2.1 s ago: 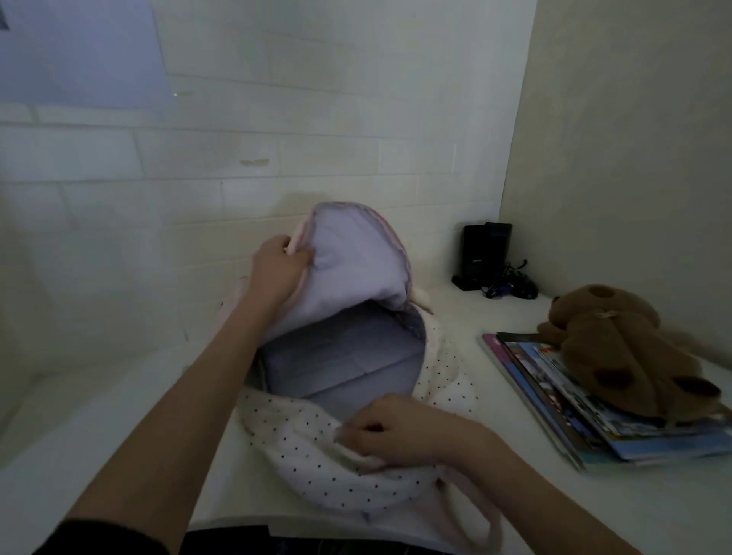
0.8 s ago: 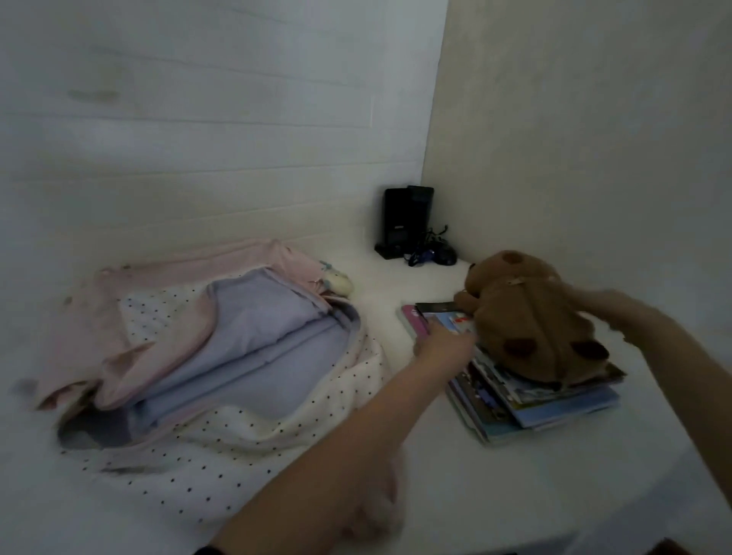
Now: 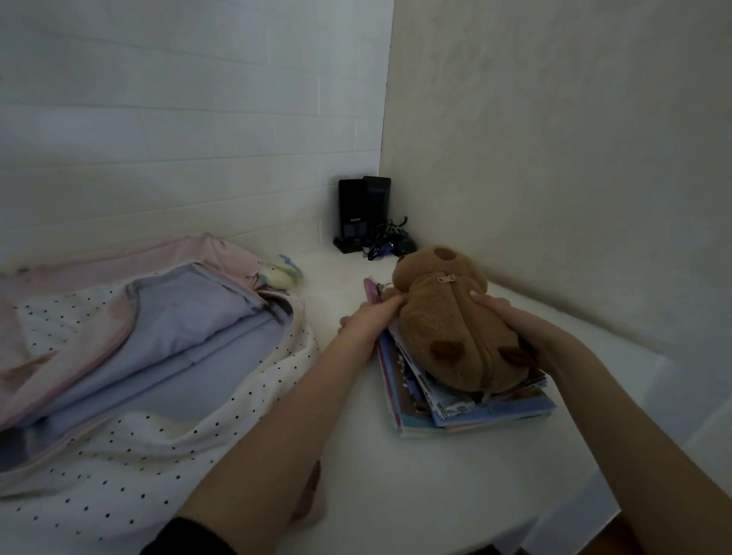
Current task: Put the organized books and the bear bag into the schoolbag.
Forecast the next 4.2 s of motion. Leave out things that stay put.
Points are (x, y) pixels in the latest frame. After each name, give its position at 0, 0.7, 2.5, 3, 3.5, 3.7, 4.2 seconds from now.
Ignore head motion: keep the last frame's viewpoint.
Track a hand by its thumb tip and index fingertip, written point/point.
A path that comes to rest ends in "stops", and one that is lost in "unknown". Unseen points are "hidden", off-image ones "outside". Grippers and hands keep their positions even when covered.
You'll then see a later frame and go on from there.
pink polka-dot backpack: (149, 378) (149, 378) (149, 378) (11, 370) (29, 374) (36, 280) outside
stack of books with brown plush bear bag: (457, 341) (461, 333) hidden hidden (195, 379) (166, 406) (139, 412)
left hand: (419, 287)/(390, 311) (430, 309)/(376, 258) (296, 141)/(325, 201) (128, 319)/(123, 305) (12, 198)/(15, 207) (31, 141)/(30, 155) (92, 179)/(67, 185)

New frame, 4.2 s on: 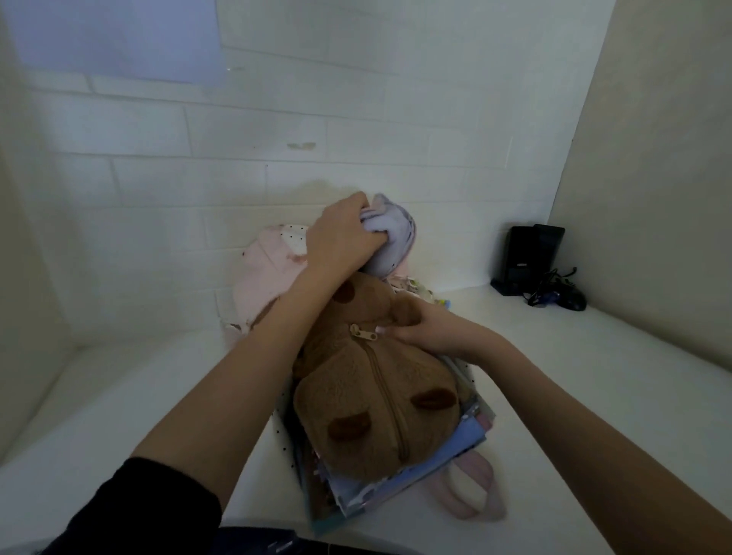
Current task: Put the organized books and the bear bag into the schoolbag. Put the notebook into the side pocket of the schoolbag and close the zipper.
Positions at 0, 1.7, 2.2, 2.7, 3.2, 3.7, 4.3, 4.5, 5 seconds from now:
pink polka-dot backpack: (315, 286) (367, 376) (368, 375) (369, 374) (362, 339) (359, 316) (390, 366) (381, 374) (373, 379)
stack of books with brown plush bear bag: (377, 395) (385, 366) (414, 370) (424, 367) (403, 366) (403, 366) (403, 366) (403, 366) hidden
small pink notebook: hidden hidden hidden hidden hidden hidden (554, 284) (507, 264) (412, 282)
left hand: (376, 217)/(362, 220) (392, 380)/(396, 289) (408, 392)/(408, 334) (433, 379)/(414, 361) (490, 409)/(496, 368) (416, 289)/(446, 294) (447, 227)/(443, 198) (400, 256)/(381, 223) (424, 339)/(413, 302)

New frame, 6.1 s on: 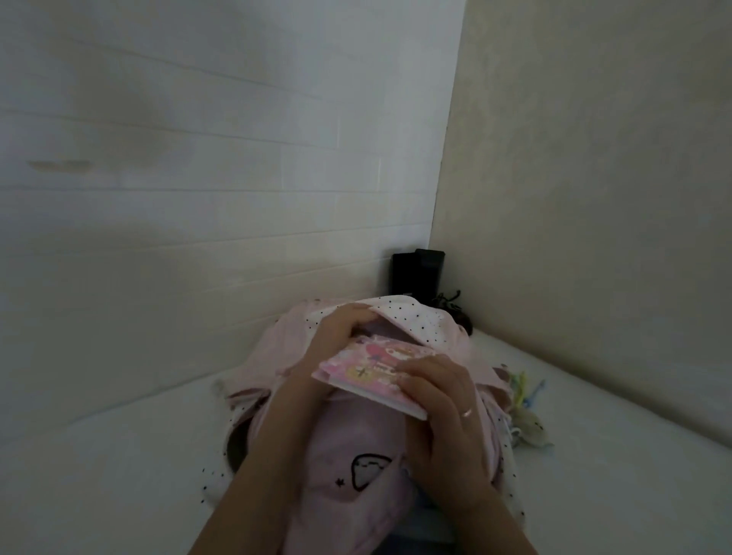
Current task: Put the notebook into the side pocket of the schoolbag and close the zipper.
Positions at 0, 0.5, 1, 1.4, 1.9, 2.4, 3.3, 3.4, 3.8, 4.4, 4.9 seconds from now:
pink polka-dot backpack: hidden (363, 425) (360, 416) (372, 419) (383, 425) (382, 413) (387, 423) (390, 420) (383, 423) (388, 444) (375, 438)

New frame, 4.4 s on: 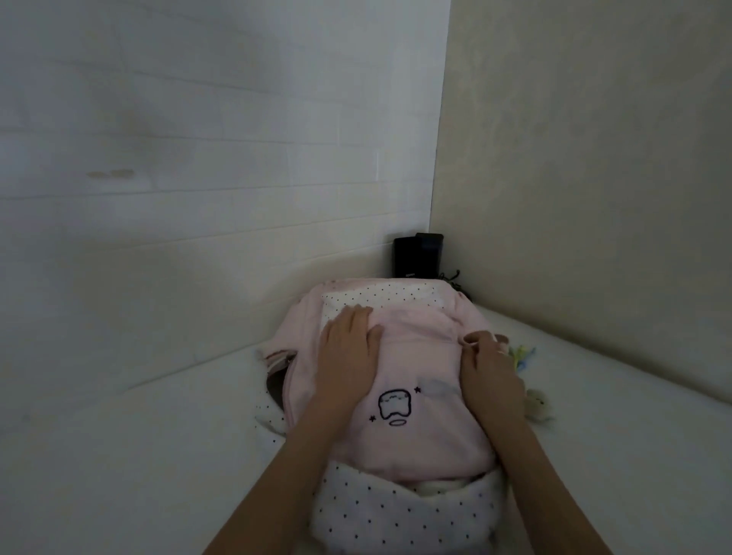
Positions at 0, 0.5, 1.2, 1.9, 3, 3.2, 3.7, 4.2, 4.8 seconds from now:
pink polka-dot backpack: (395, 400) (384, 400) (386, 388) (382, 380) (380, 390) (380, 385) (369, 388) (370, 380) (450, 315)
left hand: (379, 323)/(372, 310) (288, 370)/(287, 374) (311, 366)/(303, 398) (293, 374)/(292, 370) (498, 421)/(460, 411) (483, 408)/(459, 428) (434, 373)/(438, 379) (423, 322)/(439, 334) (399, 129)/(465, 168)
right hand: (471, 346)/(471, 345) (379, 456)/(372, 385) (298, 393)/(303, 352) (484, 322)/(487, 366) (512, 319)/(498, 364) (499, 333)/(516, 371) (442, 292)/(454, 311) (433, 361)/(488, 335) (444, 363)/(461, 341)

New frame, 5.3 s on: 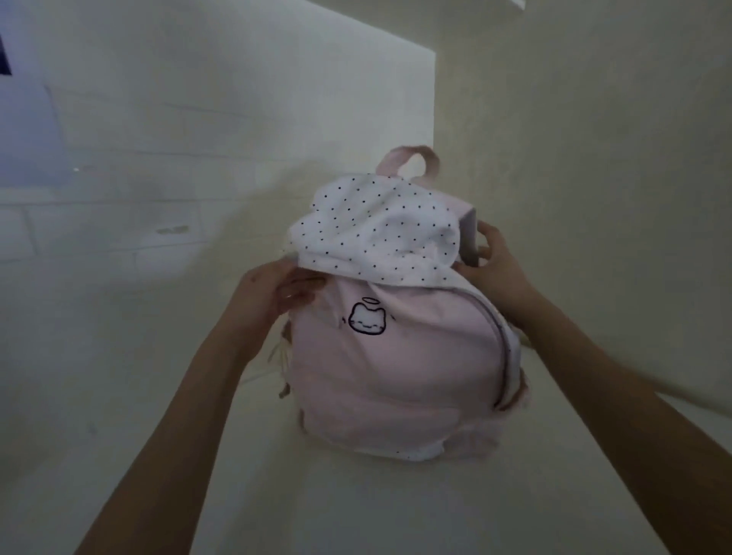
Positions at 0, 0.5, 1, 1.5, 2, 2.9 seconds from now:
pink polka-dot backpack: (400, 326) (396, 315) (400, 312) (425, 310) (619, 280) (657, 308)
left hand: (302, 256)/(318, 260) (401, 285)/(356, 240) (380, 289)/(308, 250) (393, 278)/(381, 284) (561, 250)/(554, 268) (655, 363)/(636, 323)
right hand: (438, 262)/(463, 230) (425, 327)/(480, 276) (431, 306)/(446, 288) (470, 287)/(478, 302) (716, 254)/(722, 278) (660, 331)/(667, 292)

